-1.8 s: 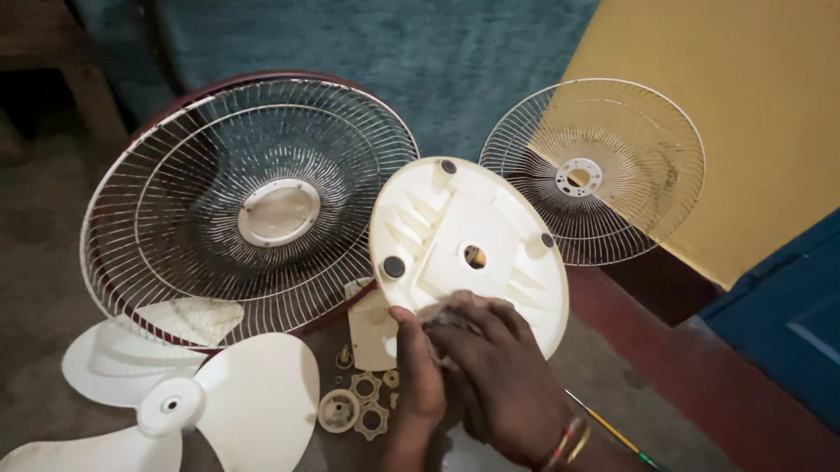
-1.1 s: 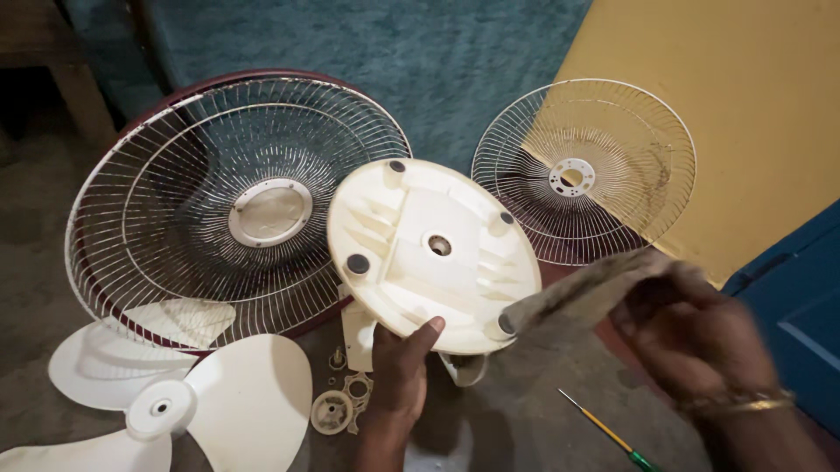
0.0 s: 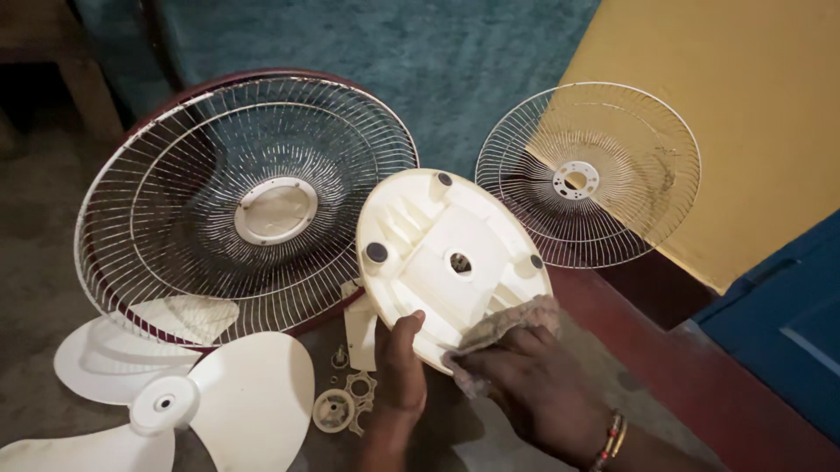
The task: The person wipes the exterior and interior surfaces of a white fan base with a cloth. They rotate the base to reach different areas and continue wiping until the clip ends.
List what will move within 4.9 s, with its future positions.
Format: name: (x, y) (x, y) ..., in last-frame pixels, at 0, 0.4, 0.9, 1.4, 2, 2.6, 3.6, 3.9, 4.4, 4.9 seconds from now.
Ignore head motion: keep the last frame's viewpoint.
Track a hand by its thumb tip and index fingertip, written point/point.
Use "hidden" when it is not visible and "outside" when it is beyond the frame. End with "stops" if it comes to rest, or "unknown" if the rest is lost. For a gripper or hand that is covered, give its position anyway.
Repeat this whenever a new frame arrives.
round white fan base: (455, 269) (468, 268) (491, 260) (474, 258) (487, 262) (473, 267) (489, 284) (479, 276) (483, 276) (473, 282)
grey-brown patterned cloth: (505, 334) (480, 352) (509, 341) (538, 336) (464, 328) (466, 319) (459, 348) (557, 327) (512, 333) (454, 334)
left hand: (413, 315)/(418, 290) (426, 318)/(419, 281) (419, 306)/(439, 283) (411, 307)/(426, 279) (426, 312)/(450, 305) (406, 300)/(436, 284) (408, 305)/(449, 297) (398, 299)/(428, 279) (384, 299)/(429, 277) (382, 299)/(431, 287)
right hand: (490, 389)/(459, 354) (476, 388)/(449, 360) (534, 303)/(513, 299) (598, 287)/(586, 283) (441, 360)/(452, 340) (469, 347)/(468, 344) (470, 365)/(459, 341) (619, 304)/(573, 296) (498, 363)/(510, 326) (445, 414)/(465, 328)

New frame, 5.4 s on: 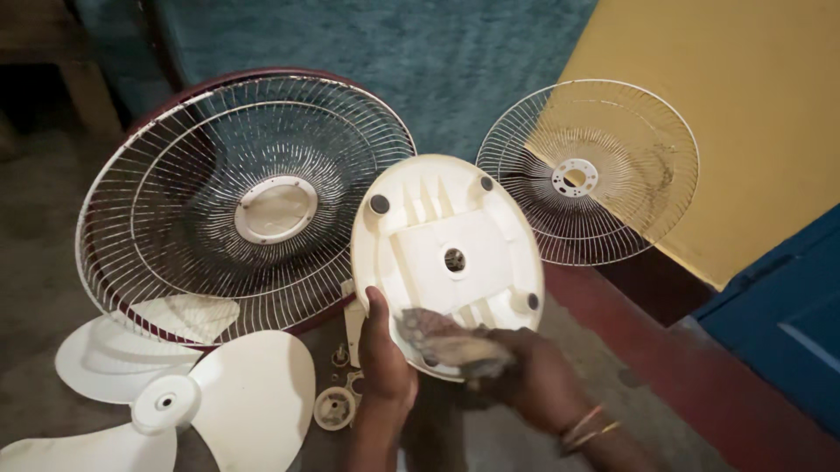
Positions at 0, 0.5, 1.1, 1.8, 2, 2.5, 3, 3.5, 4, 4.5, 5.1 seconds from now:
round white fan base: (449, 266) (448, 266) (496, 291) (488, 302) (480, 288) (498, 298) (480, 292) (455, 271) (509, 291) (610, 326) (608, 330)
grey-brown patterned cloth: (454, 346) (645, 353) (492, 295) (466, 295) (467, 320) (504, 261) (521, 237) (516, 302) (626, 375) (791, 394) (693, 369)
left hand: (371, 297)/(404, 280) (364, 291)/(392, 269) (391, 293)/(430, 281) (418, 304)/(445, 294) (407, 300)/(442, 292) (408, 299)/(434, 283) (407, 300)/(434, 283) (372, 288)/(398, 271) (528, 359)/(483, 295) (595, 413)/(603, 353) (618, 371)/(615, 367)
right hand: (482, 378)/(475, 350) (665, 320)/(644, 312) (483, 338)/(494, 293) (452, 348)/(453, 336) (474, 351)/(475, 334) (507, 285)/(508, 265) (511, 268)/(525, 247) (541, 295)/(525, 302) (662, 320)/(615, 330) (822, 375)/(802, 366) (749, 349)/(720, 337)

